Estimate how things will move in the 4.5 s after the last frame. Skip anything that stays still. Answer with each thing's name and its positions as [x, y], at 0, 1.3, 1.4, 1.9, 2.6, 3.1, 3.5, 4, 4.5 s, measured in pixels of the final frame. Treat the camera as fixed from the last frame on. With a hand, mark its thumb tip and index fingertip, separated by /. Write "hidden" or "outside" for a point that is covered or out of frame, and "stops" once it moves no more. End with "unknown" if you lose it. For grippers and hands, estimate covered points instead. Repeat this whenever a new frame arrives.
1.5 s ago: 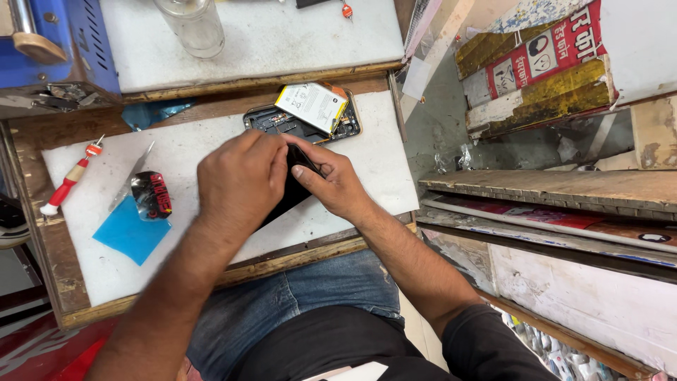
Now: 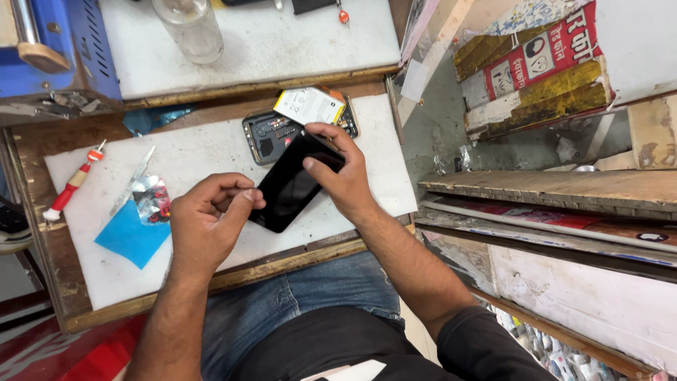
left hand: [249, 193]/[251, 183] [279, 143]/[278, 131] [282, 141]/[281, 128] [285, 140]/[282, 133] [272, 136]/[271, 122] [282, 137]/[282, 126] [287, 142]/[288, 130] [287, 142]/[290, 133] [287, 141]/[289, 137]
right hand: [310, 166]/[310, 131] [307, 165]/[300, 129] [306, 165]/[300, 129] [305, 166]/[298, 131] [303, 164]/[299, 127] [300, 165]/[295, 132] stops

